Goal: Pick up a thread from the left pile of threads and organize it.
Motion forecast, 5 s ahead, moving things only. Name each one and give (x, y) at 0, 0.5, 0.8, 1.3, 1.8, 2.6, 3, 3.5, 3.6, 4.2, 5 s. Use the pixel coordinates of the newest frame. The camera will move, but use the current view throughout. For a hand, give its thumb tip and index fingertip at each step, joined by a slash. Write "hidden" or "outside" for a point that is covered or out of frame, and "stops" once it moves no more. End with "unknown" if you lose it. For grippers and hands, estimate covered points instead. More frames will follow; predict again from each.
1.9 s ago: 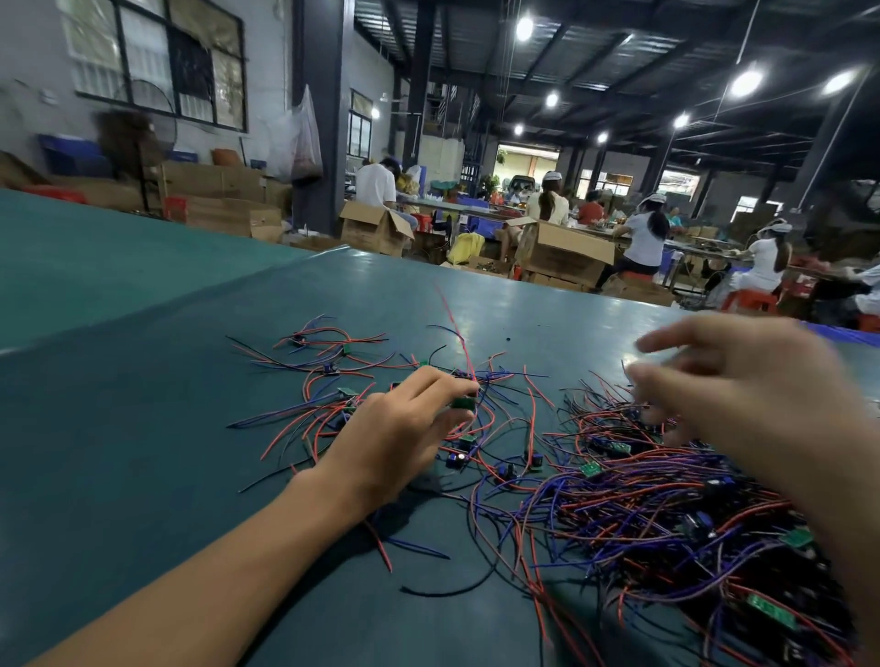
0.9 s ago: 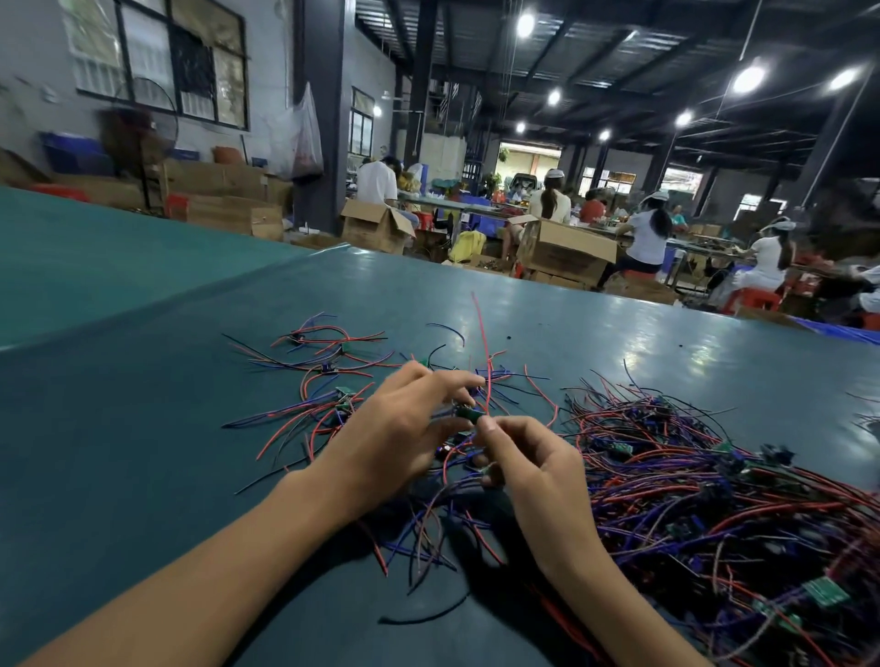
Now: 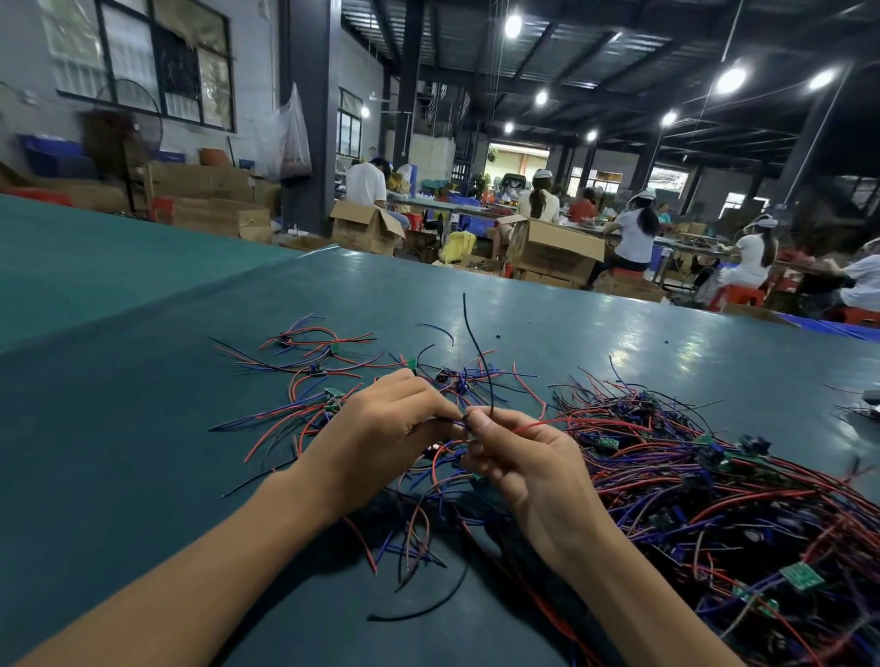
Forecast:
small circuit board with wires: (465, 424) (428, 392) (418, 387) (422, 361) (461, 415) (552, 382) (551, 380) (528, 400) (529, 402) (538, 380) hidden
left hand: (457, 422)/(454, 410) (426, 404)/(423, 385) (411, 401)/(412, 380) (424, 378)/(410, 354) (464, 420)/(464, 395) (429, 417)/(432, 401) (424, 402)/(424, 404) (401, 388)/(396, 419) (404, 390)/(399, 421) (409, 395)/(411, 398) (496, 479)/(498, 449)
right hand: (472, 424)/(461, 417) (509, 406)/(507, 408) (530, 399)/(530, 398) (525, 397)/(537, 412) (467, 410)/(450, 409) (552, 381)/(550, 381) (574, 371)/(558, 380) (569, 373)/(556, 388) (570, 374)/(558, 389) (606, 369)/(588, 374) outside/(869, 394)

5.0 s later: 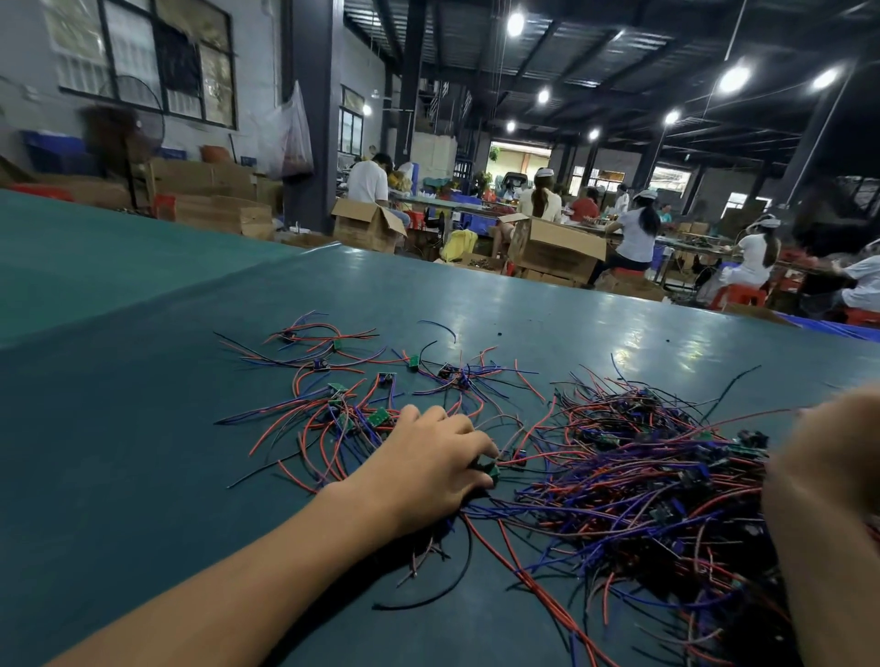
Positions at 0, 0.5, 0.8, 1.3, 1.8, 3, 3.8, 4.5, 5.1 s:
small circuit board with wires: hidden hidden hidden hidden (445, 455) (491, 424) (481, 408) (512, 402) (542, 383)
left hand: (496, 472)/(498, 444) (464, 477)/(468, 461) (470, 471)/(466, 455) (470, 473)/(463, 456) (477, 471)/(465, 452) (474, 428)/(484, 407) (465, 395)/(460, 405) (405, 383)/(433, 404) (432, 392)/(447, 370)
right hand: outside/(865, 390) (511, 459)/(493, 429) (597, 432)/(564, 447) (604, 401)/(591, 394) (707, 441)/(701, 433) (496, 435)/(485, 420) (496, 428)/(474, 431) (513, 425)/(495, 405) (549, 394)/(529, 380)

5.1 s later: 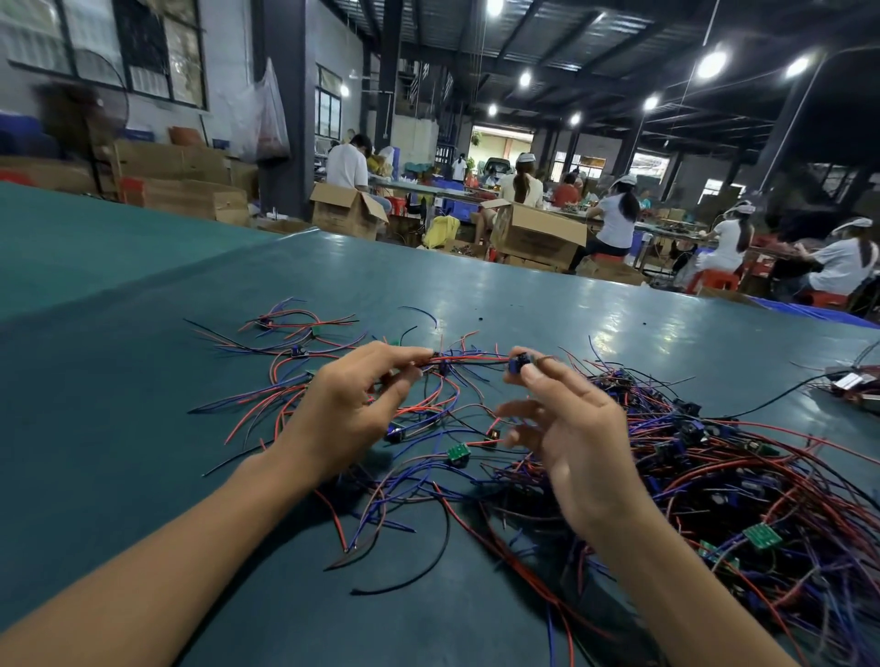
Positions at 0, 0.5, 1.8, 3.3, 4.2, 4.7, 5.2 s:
small circuit board with wires: (520, 363) (641, 273) hidden hidden hidden hidden hidden
small circuit board with wires: (395, 433) hidden (534, 330) hidden hidden hidden hidden
small circuit board with wires: hidden hidden hidden (434, 405) (475, 414) (526, 369) (539, 359)
left hand: (412, 375)/(427, 352) (429, 416)/(424, 399) (392, 394)/(398, 379) (436, 384)/(442, 403) (449, 363)/(459, 387) (470, 385)/(468, 429) (389, 351)/(371, 379)
right hand: (527, 374)/(508, 361) (646, 261)/(625, 270) (548, 333)/(520, 327) (438, 437)/(426, 450) (456, 409)/(445, 403) (539, 354)/(521, 370) (560, 351)/(548, 361)

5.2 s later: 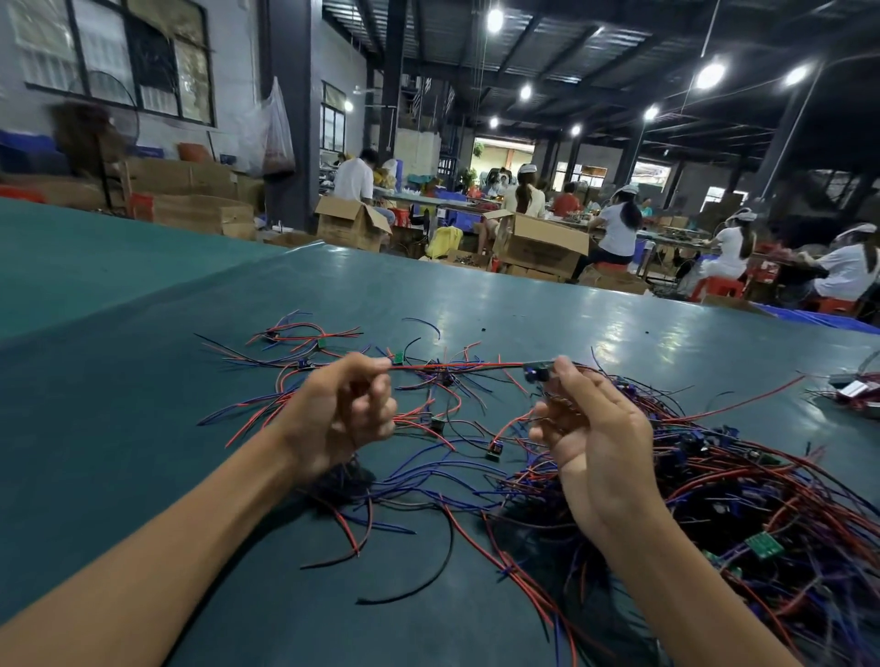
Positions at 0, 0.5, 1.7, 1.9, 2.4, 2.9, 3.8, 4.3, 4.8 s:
small circuit board with wires: (538, 373) (488, 392) (482, 375) (550, 371) hidden hidden hidden hidden hidden
small circuit board with wires: (437, 425) (437, 425) (437, 425) (437, 425) (431, 427) (426, 430) (409, 405) (405, 380) (436, 369)
left hand: (392, 365)/(376, 392) (348, 347)/(328, 374) (345, 348)/(329, 377) (392, 373)/(393, 416) (444, 418)/(454, 393) (448, 434)/(445, 419) (411, 416)/(439, 388) (416, 390)/(427, 348) (438, 364)/(432, 329)
right hand: (557, 365)/(547, 375) (515, 392)/(510, 391) (564, 359)/(549, 369) (637, 314)/(617, 332) (784, 377)/(772, 373) (520, 479)/(507, 479) (436, 496)/(401, 476) (479, 492)/(420, 456) (487, 423)/(478, 393)

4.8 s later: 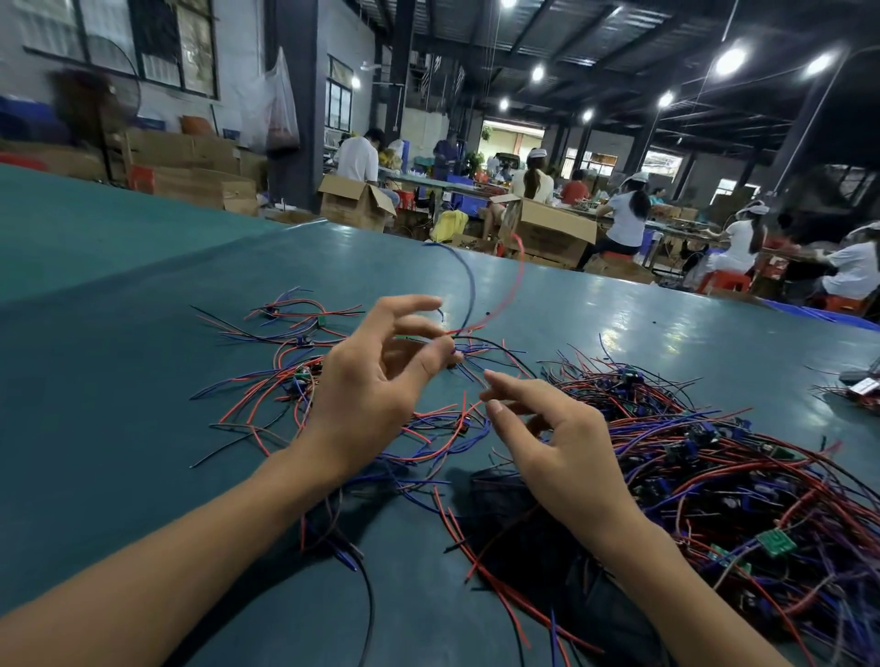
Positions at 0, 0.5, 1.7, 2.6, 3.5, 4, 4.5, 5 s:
small circuit board with wires: (443, 347) (444, 355) (582, 329) (620, 394) stops
small circuit board with wires: hidden hidden hidden (368, 414) (476, 403) (480, 398) (511, 388) hidden
left hand: (444, 342)/(440, 306) (439, 346)/(448, 333) (401, 352)/(412, 324) (389, 382)/(374, 377) (463, 385)/(492, 379) (405, 347)/(418, 317) (358, 359)/(376, 344) (395, 427)/(377, 413)
right hand: (494, 406)/(485, 375) (493, 417)/(483, 384) (593, 319)/(589, 326) (453, 432)/(445, 421) (486, 392)/(464, 387) (490, 395)/(473, 390) (519, 375)/(513, 377) (604, 373)/(611, 366)

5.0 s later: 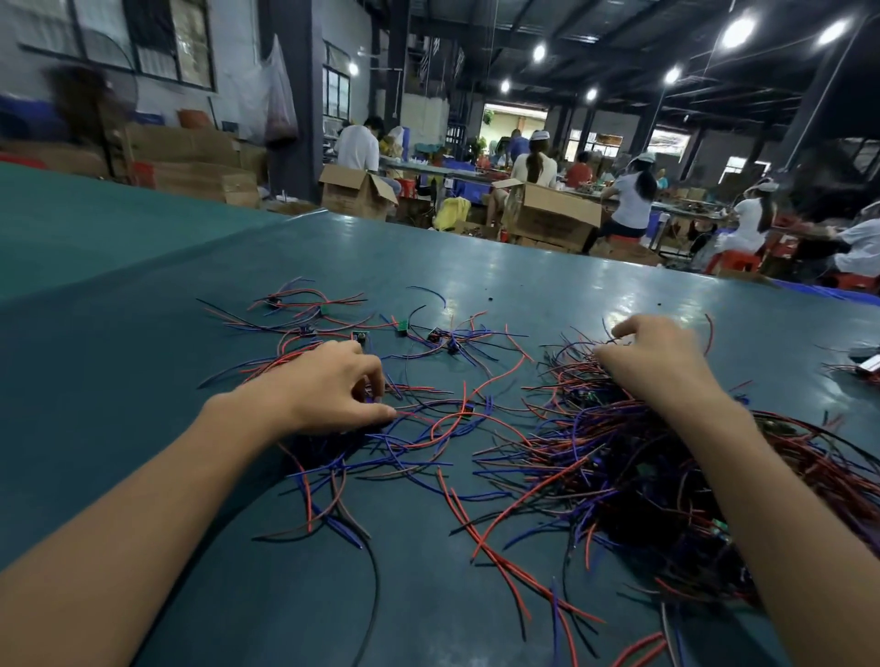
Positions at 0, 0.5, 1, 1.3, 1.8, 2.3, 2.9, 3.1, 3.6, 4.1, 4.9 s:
small circuit board with wires: hidden hidden hidden hidden (398, 334) (409, 298) (449, 347) (472, 370) (617, 377) hidden hidden
small circuit board with wires: hidden hidden hidden hidden hidden hidden hidden (334, 361) (339, 366) (454, 340) (477, 350)
left hand: (397, 411)/(379, 398) (417, 410)/(407, 406) (415, 408)/(377, 403) (415, 407)/(382, 392) (411, 322)/(394, 307) (403, 309)/(394, 272) (449, 349)/(445, 352) (466, 375)/(459, 380) (332, 356)/(329, 358) (431, 346)/(436, 345) (450, 347)/(471, 366)
right hand: (604, 354)/(612, 347) (451, 430)/(447, 429) (446, 438)/(440, 432) (447, 439)/(440, 430) (450, 440)/(441, 431) (448, 440)/(439, 430) (463, 386)/(463, 349) (487, 371)/(475, 364) (634, 368)/(647, 377) (506, 376)/(503, 356) (491, 376)/(478, 380)

